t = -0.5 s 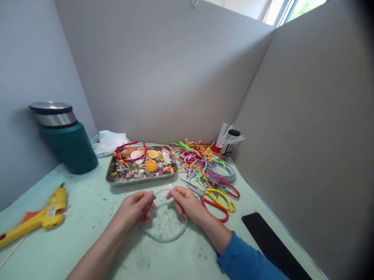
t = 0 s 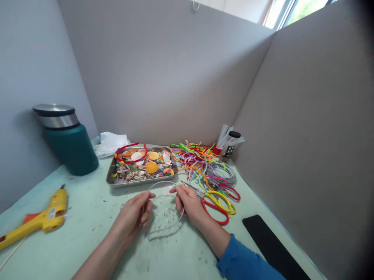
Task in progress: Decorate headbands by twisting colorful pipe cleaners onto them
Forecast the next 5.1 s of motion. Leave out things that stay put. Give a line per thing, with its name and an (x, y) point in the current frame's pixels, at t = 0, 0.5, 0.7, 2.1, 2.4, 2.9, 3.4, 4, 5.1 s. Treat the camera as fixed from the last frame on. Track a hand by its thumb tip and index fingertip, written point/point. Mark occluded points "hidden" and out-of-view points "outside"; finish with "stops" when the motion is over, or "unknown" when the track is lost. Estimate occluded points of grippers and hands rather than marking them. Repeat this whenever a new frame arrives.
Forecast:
gray headband: (164, 208) (162, 228) (163, 229) (168, 222) (169, 220) (170, 212) (169, 211) (167, 219) hidden
green pipe cleaner: hidden hidden hidden hidden hidden (188, 144) (184, 132) (200, 94) (181, 137)
left hand: (151, 191)/(154, 194) (161, 199)/(162, 200) (162, 200)/(162, 206) (162, 201)/(162, 209) stops
right hand: (177, 186)/(170, 193) (170, 197)/(162, 204) (183, 182)/(178, 186) (193, 147)/(195, 145) (186, 166)/(185, 162) (193, 147)/(194, 145) (194, 138)/(196, 137) (209, 109)/(206, 113) (197, 149)/(197, 148)

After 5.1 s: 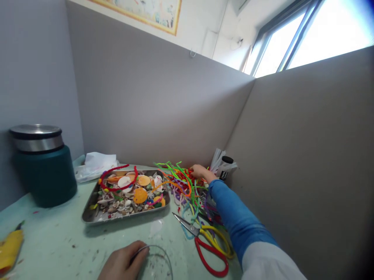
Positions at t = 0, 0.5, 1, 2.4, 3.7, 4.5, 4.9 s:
gray headband: hidden (155, 270) (155, 273) outside outside stops
orange pipe cleaner: (186, 180) (192, 164) (190, 171) (195, 159) (170, 217) (168, 214) (168, 219)
right hand: (190, 173)/(190, 171) (200, 157)/(200, 155) (194, 169)/(194, 168) (203, 151)/(206, 149) (157, 252)/(165, 243) (197, 197)/(196, 206) (199, 195)/(201, 201)

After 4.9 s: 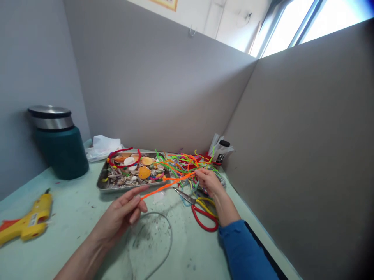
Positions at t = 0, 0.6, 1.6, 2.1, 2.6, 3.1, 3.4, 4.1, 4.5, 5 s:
gray headband: (150, 242) (150, 242) (150, 242) (150, 242) (150, 242) (147, 248) (143, 241) (137, 214) (148, 196) (126, 205)
orange pipe cleaner: (168, 185) (159, 174) (155, 196) (172, 197) (177, 197) (180, 198) (179, 199) (172, 180) (170, 181) (174, 201)
left hand: (143, 195)/(147, 188) (129, 191)/(129, 188) (142, 195)/(146, 190) (143, 196)/(141, 205) (145, 198)/(142, 207) (135, 218)/(137, 222) (139, 208)/(139, 212) (122, 187)/(129, 178) (121, 185)/(120, 184) (125, 189)/(133, 185)
right hand: (195, 170)/(198, 176) (191, 174)/(188, 175) (155, 197)/(152, 191) (153, 200)/(150, 200) (151, 203)/(151, 206) (152, 204)/(152, 206) (150, 205)/(150, 207) (160, 187)/(161, 192) (163, 185)/(163, 188) (140, 227)/(137, 229)

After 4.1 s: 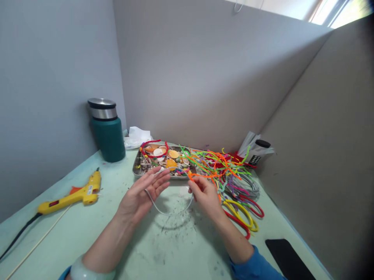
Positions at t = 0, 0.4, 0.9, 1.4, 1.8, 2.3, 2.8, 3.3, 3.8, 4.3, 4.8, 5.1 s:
gray headband: (169, 204) (179, 188) (161, 193) (168, 208) (168, 206) (168, 202) (164, 205) (165, 203) (165, 203) (166, 201) (171, 209) (176, 200)
orange pipe cleaner: (202, 177) (200, 177) (204, 198) (201, 186) (181, 183) (183, 185) (185, 186) (184, 188) (184, 188) (184, 188) (190, 192) (189, 189)
left hand: (156, 176)/(161, 167) (155, 173)/(153, 172) (159, 178)/(165, 175) (170, 184)/(174, 186) (167, 180)/(171, 182) (171, 183)/(170, 184) (166, 180)/(165, 188) (167, 183)/(167, 191) (167, 183)/(165, 188) (169, 186)/(167, 194) (174, 199)/(171, 206) (173, 193)/(170, 200)
right hand: (190, 182)/(189, 186) (193, 180)/(193, 183) (170, 216)/(167, 217) (182, 193)/(177, 195) (175, 182)/(173, 186) (175, 185)/(172, 191) (176, 184)/(174, 188) (175, 186)/(171, 186) (176, 187)/(173, 189) (176, 190)/(173, 191) (179, 201)/(178, 189) (193, 190)/(192, 190)

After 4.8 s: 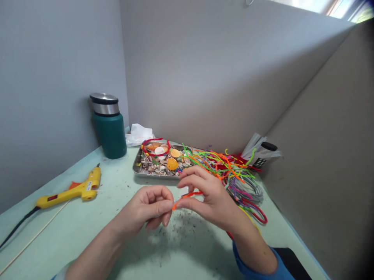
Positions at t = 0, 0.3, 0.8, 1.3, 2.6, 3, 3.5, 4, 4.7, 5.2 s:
gray headband: (171, 212) (176, 202) (181, 216) (179, 210) (175, 213) (176, 216) (175, 224) (186, 211) (184, 214) (183, 215)
orange pipe cleaner: (192, 194) (190, 191) (187, 192) (193, 194) (191, 196) (186, 198) (180, 204) (186, 180) (191, 182) (191, 181)
left hand: (174, 201)/(170, 207) (173, 194)/(169, 201) (179, 207)/(173, 213) (178, 197)/(173, 204) (179, 205)/(175, 211) (182, 207)/(177, 211) (178, 200)/(173, 210) (174, 195)/(171, 200) (179, 193)/(174, 201) (178, 193)/(173, 203)
right hand: (179, 204)/(178, 190) (194, 192)/(193, 192) (189, 191)/(189, 195) (183, 192)/(177, 195) (182, 201)/(180, 204) (185, 195)/(179, 200) (182, 194)/(173, 195) (191, 182)/(188, 175) (225, 198)/(228, 197) (262, 194)/(255, 186)

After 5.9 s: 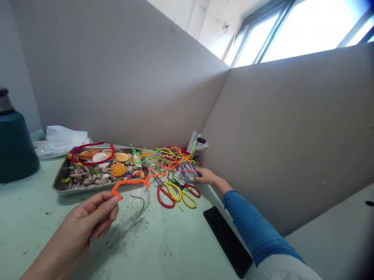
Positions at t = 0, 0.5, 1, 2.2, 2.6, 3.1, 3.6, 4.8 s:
gray headband: (129, 218) (130, 217) (130, 218) (116, 223) (88, 222) stops
orange pipe cleaner: (134, 181) (136, 182) (136, 182) (130, 188) (108, 194) stops
bundle of gray headbands: (188, 171) (185, 168) (192, 168) (208, 167) (204, 155) (146, 192) (141, 194) (146, 195)
left hand: (121, 198)/(117, 207) (121, 198)/(117, 207) (122, 198)/(116, 209) (106, 194)/(101, 198) (114, 196)/(115, 188) (157, 190)/(157, 187) (148, 189)/(150, 188) (150, 190)/(155, 192)
right hand: (195, 179)/(194, 177) (184, 174)/(186, 173) (195, 155)/(194, 160) (204, 157)/(203, 153) (204, 150)/(203, 142) (154, 174)/(153, 163) (147, 179)/(149, 188) (146, 182)/(153, 186)

